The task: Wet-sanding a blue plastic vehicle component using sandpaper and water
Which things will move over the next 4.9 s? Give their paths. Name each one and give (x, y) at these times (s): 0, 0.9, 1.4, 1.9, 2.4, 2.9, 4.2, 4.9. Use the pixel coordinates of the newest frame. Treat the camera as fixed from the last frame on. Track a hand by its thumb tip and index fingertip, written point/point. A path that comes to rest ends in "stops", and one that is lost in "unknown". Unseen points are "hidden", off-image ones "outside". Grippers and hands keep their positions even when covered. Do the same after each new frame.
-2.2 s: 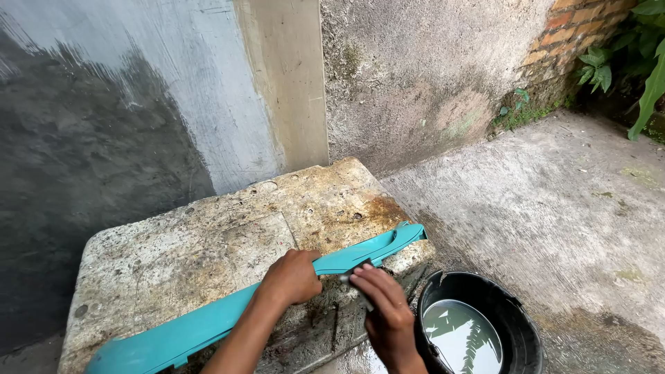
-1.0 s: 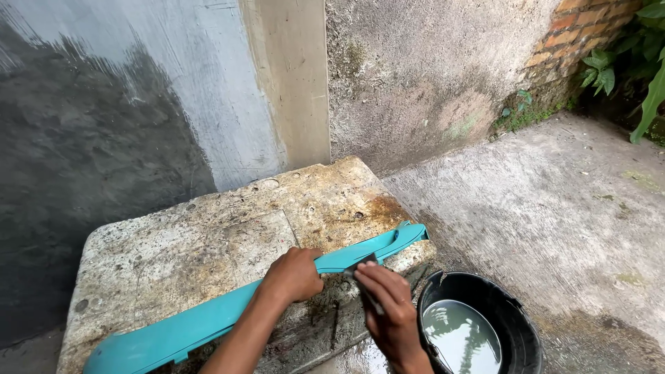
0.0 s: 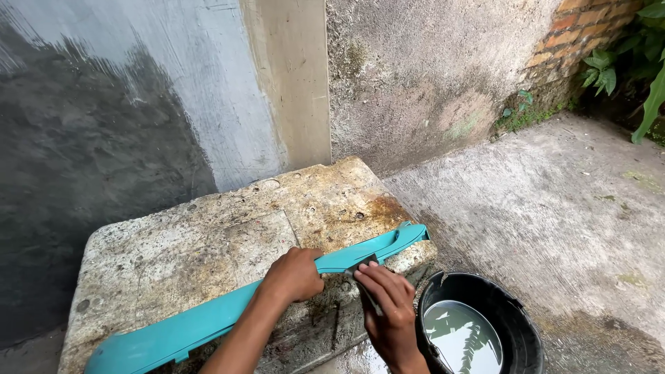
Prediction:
folded black sandpaper: (367, 267) (373, 265) (370, 266) (370, 267) (371, 267) (370, 267) (379, 261) (376, 265)
right hand: (358, 291)/(355, 274) (366, 283)/(361, 271) (360, 286)/(359, 273) (359, 291)/(357, 275) (363, 285)/(361, 272) (363, 286)/(358, 274) (372, 279)/(374, 261) (370, 280)/(369, 269)

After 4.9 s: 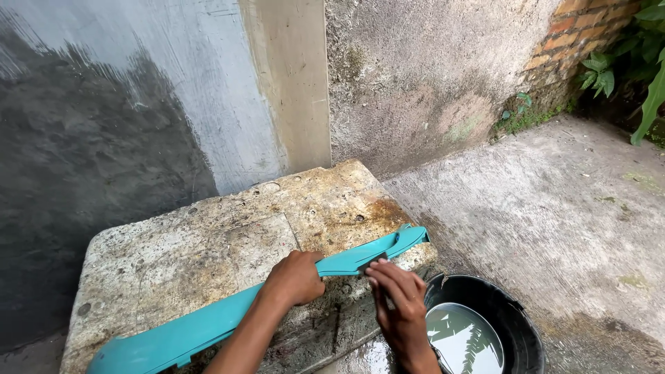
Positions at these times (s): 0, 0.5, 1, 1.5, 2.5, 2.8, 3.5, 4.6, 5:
right hand: (371, 280)/(370, 270) (379, 275)/(375, 267) (372, 279)/(369, 270) (371, 277)/(368, 271) (367, 283)/(365, 275) (381, 274)/(377, 268) (362, 285)/(361, 277) (385, 271)/(380, 264) (362, 286)/(358, 276)

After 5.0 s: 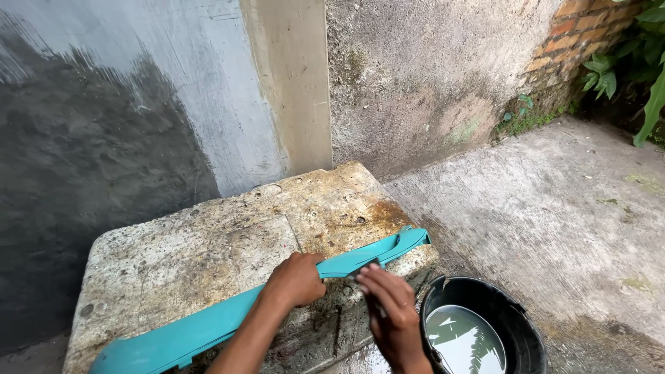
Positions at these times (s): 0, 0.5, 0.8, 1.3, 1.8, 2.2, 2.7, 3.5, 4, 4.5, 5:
folded black sandpaper: (369, 270) (368, 269) (394, 261) (395, 260) (409, 255) (415, 248) (413, 246) (391, 257) (403, 245) (416, 241) (437, 243)
right hand: (363, 289)/(359, 279) (362, 288)/(358, 277) (391, 278)/(385, 265) (396, 277)/(389, 264) (406, 270)/(403, 252) (414, 263)/(412, 246) (412, 258)/(408, 245) (385, 283)/(382, 262) (398, 270)/(396, 250) (413, 261)/(411, 240) (443, 252)/(441, 238)

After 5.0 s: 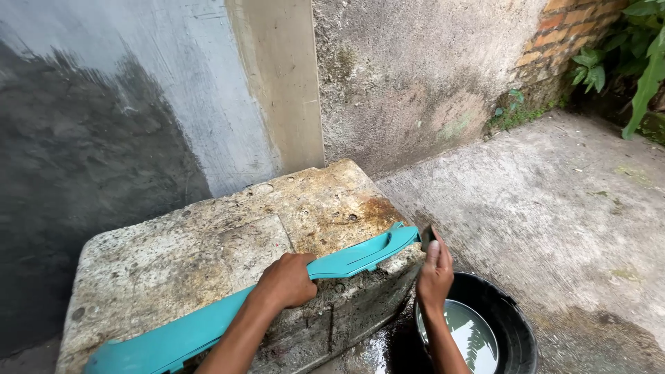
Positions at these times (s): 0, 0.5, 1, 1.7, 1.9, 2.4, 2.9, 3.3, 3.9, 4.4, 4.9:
long turquoise plastic vehicle panel: (249, 300) (289, 288) (305, 279) (301, 293) (299, 291) (297, 298) stops
folded black sandpaper: (428, 238) (414, 246) (379, 237) (417, 256) (397, 257) (424, 261) (402, 249) (389, 252) (358, 259) (356, 263) (340, 270)
left hand: (299, 286)/(312, 281) (338, 274)/(345, 269) (346, 297)/(332, 247) (293, 320)/(294, 274) (293, 315)/(299, 294) (285, 325)/(298, 282) (291, 329)/(286, 281) (298, 327)/(287, 281) (298, 322)/(289, 282) (303, 321)/(288, 283) (297, 325)/(287, 283)
right hand: (434, 247)/(432, 232) (409, 256)/(411, 239) (382, 250)/(379, 237) (407, 267)/(413, 251) (387, 274)/(391, 256) (419, 278)/(422, 259) (389, 274)/(396, 250) (378, 275)/(382, 254) (346, 289)/(350, 263) (340, 293)/(347, 263) (331, 302)/(330, 272)

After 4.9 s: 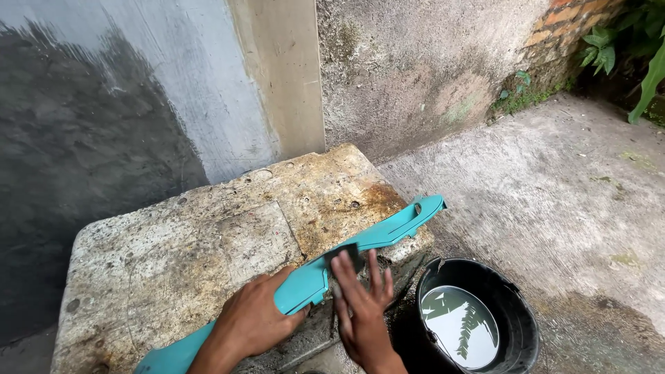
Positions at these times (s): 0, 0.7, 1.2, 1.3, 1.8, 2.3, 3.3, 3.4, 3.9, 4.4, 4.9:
long turquoise plastic vehicle panel: (299, 288) (299, 289) (302, 289) (305, 291) (274, 307) (301, 300) (282, 298) (284, 299) (288, 297) stops
folded black sandpaper: (344, 259) (369, 244) (439, 247) (495, 260) (455, 332) (479, 263) (333, 250) (362, 242) (369, 243) (368, 247) (358, 248)
left hand: (300, 315)/(289, 272) (307, 312)/(289, 274) (308, 312)/(301, 284) (314, 313)/(305, 286) (278, 333)/(269, 280) (306, 324)/(301, 280) (289, 323)/(274, 281) (295, 322)/(273, 283) (295, 321)/(281, 288) (294, 322)/(287, 305) (296, 321)/(287, 295)
right hand: (335, 292)/(333, 261) (364, 273)/(362, 246) (458, 261)/(455, 240) (512, 273)/(504, 262) (447, 318)/(448, 318) (483, 262)/(477, 251) (348, 284)/(326, 248) (360, 275)/(357, 243) (374, 277)/(364, 244) (374, 281)/(362, 250) (365, 283)/(356, 252)

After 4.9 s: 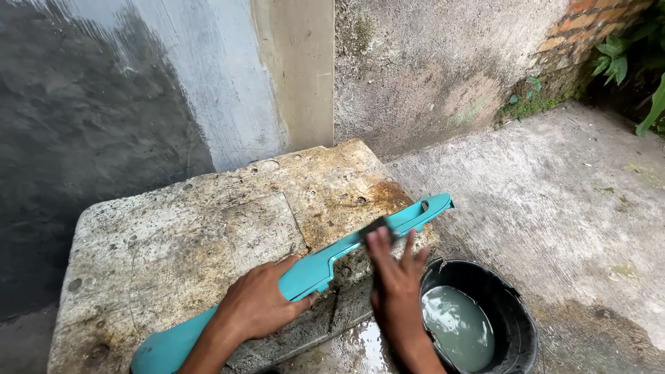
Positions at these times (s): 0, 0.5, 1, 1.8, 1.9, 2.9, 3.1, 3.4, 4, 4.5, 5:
folded black sandpaper: (375, 233) (389, 232) (586, 279) (370, 246) (365, 245) (341, 234) (319, 263) (346, 239) (339, 251) (344, 245) (343, 247)
left hand: (309, 302)/(300, 276) (311, 300)/(299, 273) (313, 299)/(305, 283) (309, 303)/(296, 283) (309, 306)/(295, 266) (280, 297)/(288, 253) (280, 298)/(288, 256) (311, 293)/(291, 258) (297, 293)/(291, 263) (290, 296)/(289, 262) (297, 297)/(292, 273)
right hand: (380, 268)/(373, 236) (383, 259)/(383, 235) (531, 261)/(539, 265) (378, 262)/(370, 245) (368, 274)/(358, 255) (349, 263)/(334, 239) (340, 286)/(318, 262) (353, 272)/(336, 245) (347, 278)/(329, 253) (349, 280)/(333, 251) (350, 278)/(335, 248)

